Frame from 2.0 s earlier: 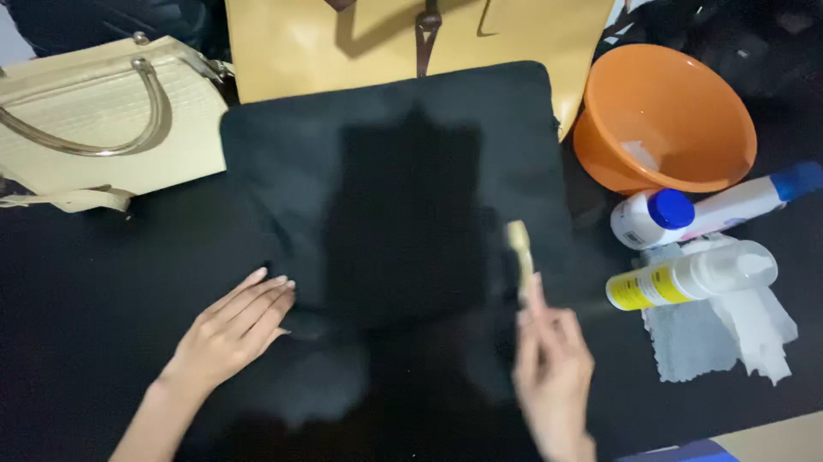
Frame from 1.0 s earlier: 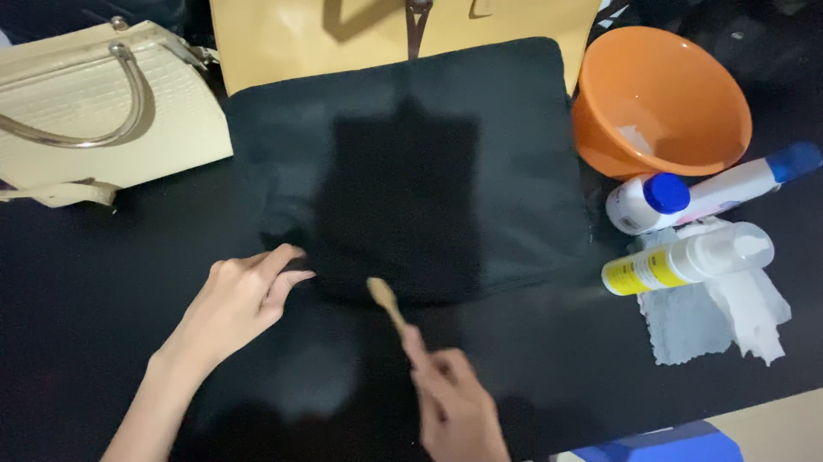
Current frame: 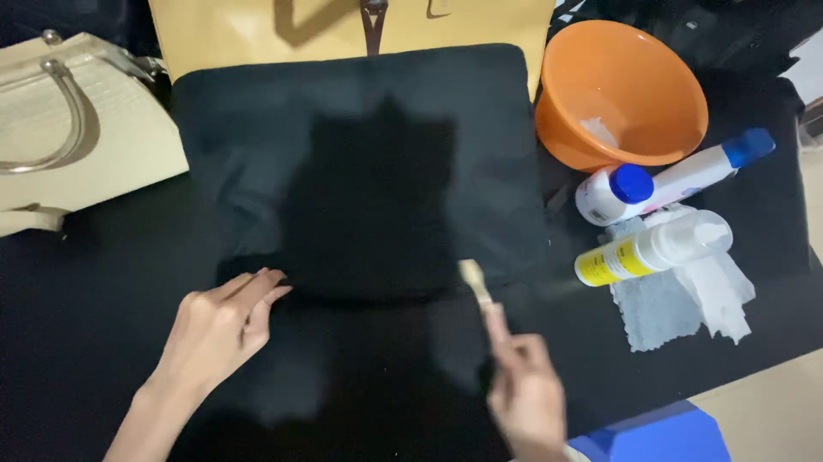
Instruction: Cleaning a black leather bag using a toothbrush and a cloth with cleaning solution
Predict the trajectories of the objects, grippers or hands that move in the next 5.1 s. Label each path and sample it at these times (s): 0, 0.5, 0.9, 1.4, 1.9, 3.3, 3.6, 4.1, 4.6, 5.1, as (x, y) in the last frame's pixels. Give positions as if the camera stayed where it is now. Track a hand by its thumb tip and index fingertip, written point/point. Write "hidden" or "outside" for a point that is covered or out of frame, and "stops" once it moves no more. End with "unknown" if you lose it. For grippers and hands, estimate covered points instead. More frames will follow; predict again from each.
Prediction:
black fabric sleeve bag: (366, 176) (361, 169) (363, 172) (361, 188) (362, 206) (356, 216) (359, 214) (358, 223) (357, 216) (362, 216)
beige and white toothbrush: (487, 305) (503, 306) (486, 315) (572, 314) (580, 302) (530, 297) (524, 331) (497, 336) (450, 312) (364, 327)
left hand: (261, 291)/(279, 277) (246, 278)/(270, 266) (256, 277)/(271, 263) (288, 334)/(288, 296) (451, 287)/(448, 262) (429, 331)/(427, 281) (393, 332)/(372, 253) (335, 300)/(354, 260) (319, 289)/(346, 260) (327, 290)/(347, 266)
right hand: (509, 373)/(491, 312) (513, 384)/(508, 309) (497, 383)/(492, 319) (568, 350)/(580, 310) (568, 341)/(588, 302) (522, 340)/(540, 296) (533, 366)/(532, 333) (546, 365)/(504, 329) (507, 306)/(444, 305) (411, 297)/(370, 327)

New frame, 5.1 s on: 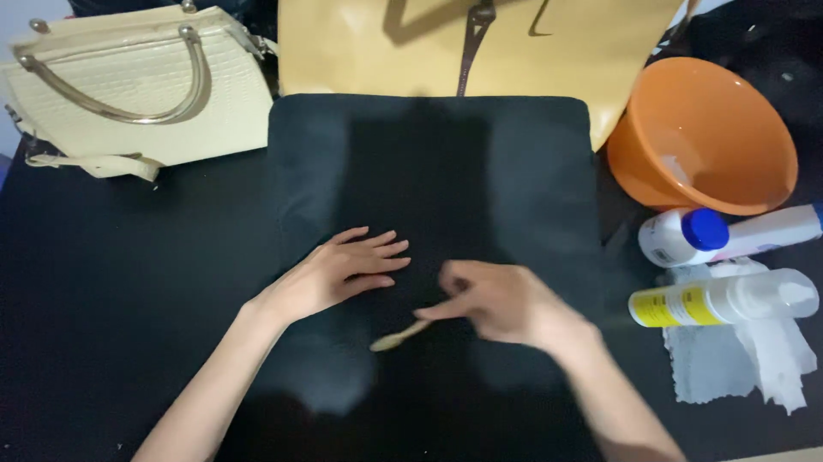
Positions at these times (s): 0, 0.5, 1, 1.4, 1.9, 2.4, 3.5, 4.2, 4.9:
black fabric sleeve bag: (435, 218) (432, 218) (434, 222) (432, 221) (425, 219) (408, 228) (389, 230) (362, 250) (359, 254)
beige and white toothbrush: (422, 325) (408, 328) (371, 337) (528, 348) (556, 344) (662, 329) (636, 261) (618, 243) (566, 289)
left hand: (391, 283)/(412, 264) (392, 281)/(413, 259) (386, 290)/(407, 261) (386, 291)/(403, 259) (372, 290)/(391, 259) (544, 371)/(537, 302) (494, 296)/(498, 285) (483, 338)/(490, 308) (493, 335)/(495, 308)
right hand: (471, 305)/(427, 326) (458, 314)/(415, 332) (424, 330)/(367, 328) (590, 359)/(528, 342) (598, 362)/(556, 339) (661, 363)/(668, 333) (631, 287)/(650, 250) (618, 275)/(623, 240) (578, 312)/(549, 282)

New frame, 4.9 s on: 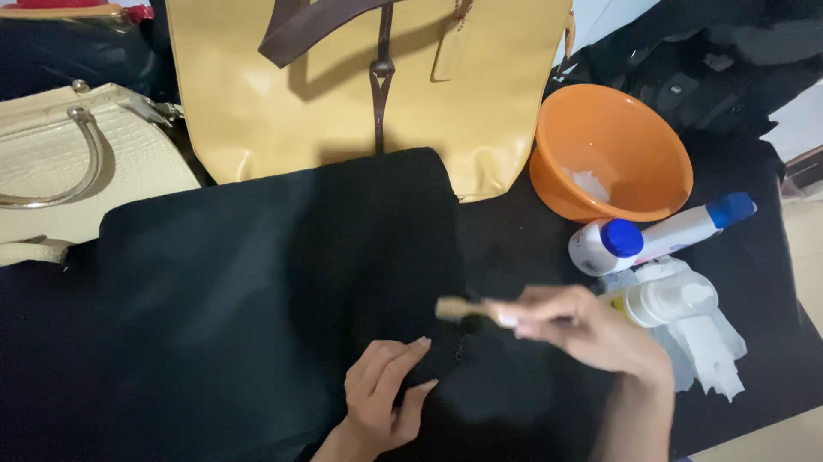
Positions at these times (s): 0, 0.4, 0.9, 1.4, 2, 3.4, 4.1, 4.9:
beige and white toothbrush: (498, 313) (535, 273) (506, 278) (497, 228) (469, 192) (523, 331) (499, 293) (520, 286)
left hand: (428, 373)/(428, 344) (433, 371)/(433, 344) (444, 373)/(439, 347) (447, 374)/(440, 347) (440, 372)/(437, 344) (462, 376)/(449, 349) (448, 370)/(444, 343) (450, 370)/(445, 344)
right hand: (512, 334)/(482, 309) (570, 319)/(542, 303) (550, 312)/(504, 271) (539, 258)/(497, 214) (509, 215)/(467, 185) (579, 351)/(511, 328) (541, 309)/(491, 309) (548, 313)/(520, 294)

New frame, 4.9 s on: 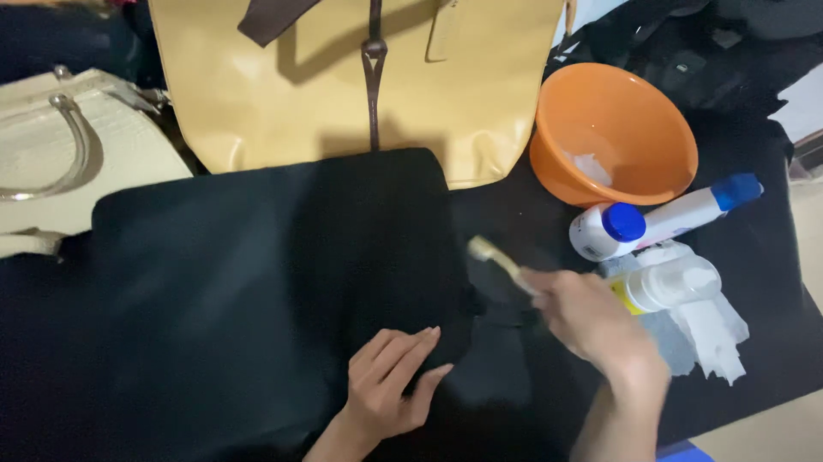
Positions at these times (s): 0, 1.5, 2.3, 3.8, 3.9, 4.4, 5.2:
black fabric sleeve bag: (283, 302) (282, 309) (303, 318) (301, 130) (304, 133) (352, 144) (352, 145)
beige and white toothbrush: (518, 275) (515, 238) (463, 223) (456, 138) (501, 117) (249, 201) (275, 200)
left hand: (445, 361)/(440, 335) (477, 386)/(455, 350) (130, 239)/(84, 244) (31, 112)/outside (47, 113)/outside (128, 158)/(77, 122) (99, 187)/(92, 146)
right hand: (546, 302)/(517, 282) (530, 262)/(516, 221) (462, 229)/(453, 206) (449, 174)/(465, 50) (492, 174)/(529, 57) (296, 286)/(228, 161) (317, 265)/(285, 154)

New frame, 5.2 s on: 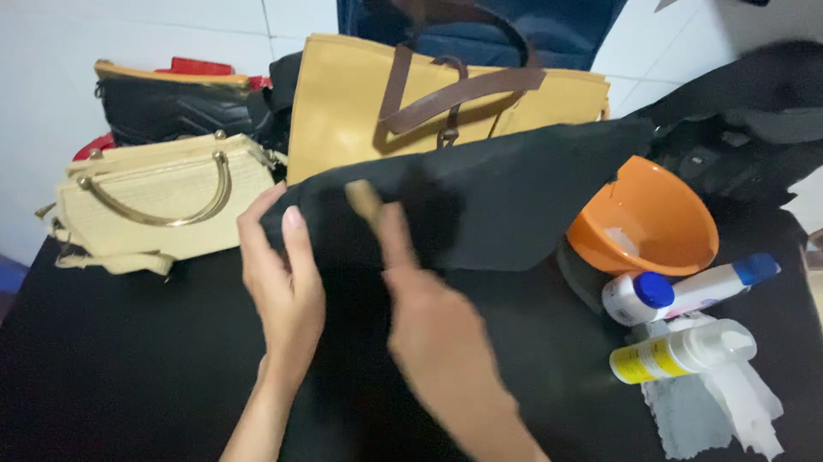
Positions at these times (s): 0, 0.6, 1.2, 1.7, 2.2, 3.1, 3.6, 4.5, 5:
black fabric sleeve bag: (457, 205) (452, 209) (453, 214) (461, 216) (447, 212) (445, 216) (448, 219) (442, 230) (441, 250)
beige and white toothbrush: (388, 241) (547, 222) (623, 206) (609, 218) (542, 231) (625, 213) (574, 260) (607, 266) (602, 286)
left hand: (287, 220)/(280, 192) (341, 214)/(290, 211) (330, 224)/(284, 199) (324, 214)/(295, 186) (461, 202)/(507, 192) (448, 221)/(501, 213) (439, 241)/(503, 230) (467, 264)/(497, 251) (470, 286)/(496, 277)
right hand: (413, 294)/(400, 208) (546, 260)/(560, 178) (615, 267)/(637, 170) (611, 286)/(623, 193) (550, 286)/(550, 200) (614, 269)/(646, 190) (577, 333)/(578, 235) (600, 311)/(609, 240) (595, 353)/(618, 247)

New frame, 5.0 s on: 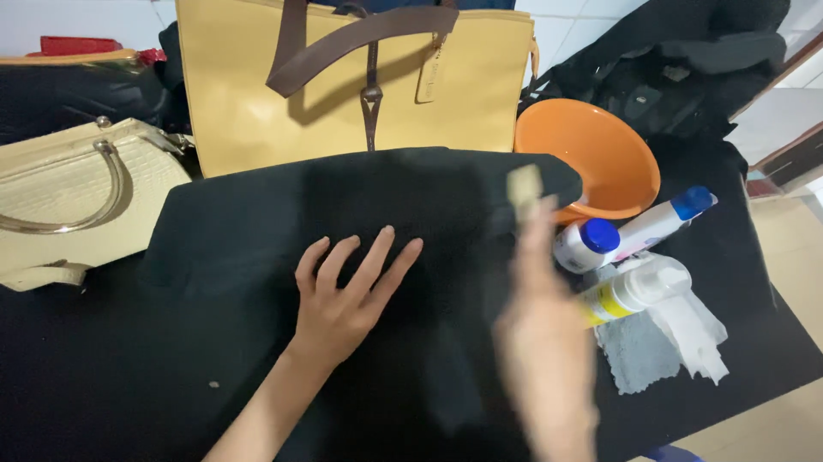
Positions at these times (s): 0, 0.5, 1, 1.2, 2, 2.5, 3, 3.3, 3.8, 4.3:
black fabric sleeve bag: (358, 221) (340, 249) (327, 204) (361, 141) (350, 158) (382, 177) (461, 245) (387, 146) (327, 227) (302, 260)
beige and white toothbrush: (531, 237) (637, 227) (554, 171) (654, 97) (704, 127) (741, 148) (417, 292) (657, 243) outside (665, 334)
left hand: (395, 255)/(419, 242) (325, 312)/(392, 302) (352, 205)/(354, 193) (246, 150)/(239, 115) (152, 130)/(179, 151) (96, 148)/(116, 159) (226, 189)/(238, 228) (113, 85)/(122, 206) unknown
right hand: (529, 307)/(544, 196) (617, 241)/(638, 190) (503, 175)/(569, 131) (563, 108)/(719, 66) (710, 139)/(821, 14) (661, 126)/(741, 62) (464, 367)/(418, 241) (651, 296)/(672, 193) outside (655, 313)/(654, 288)

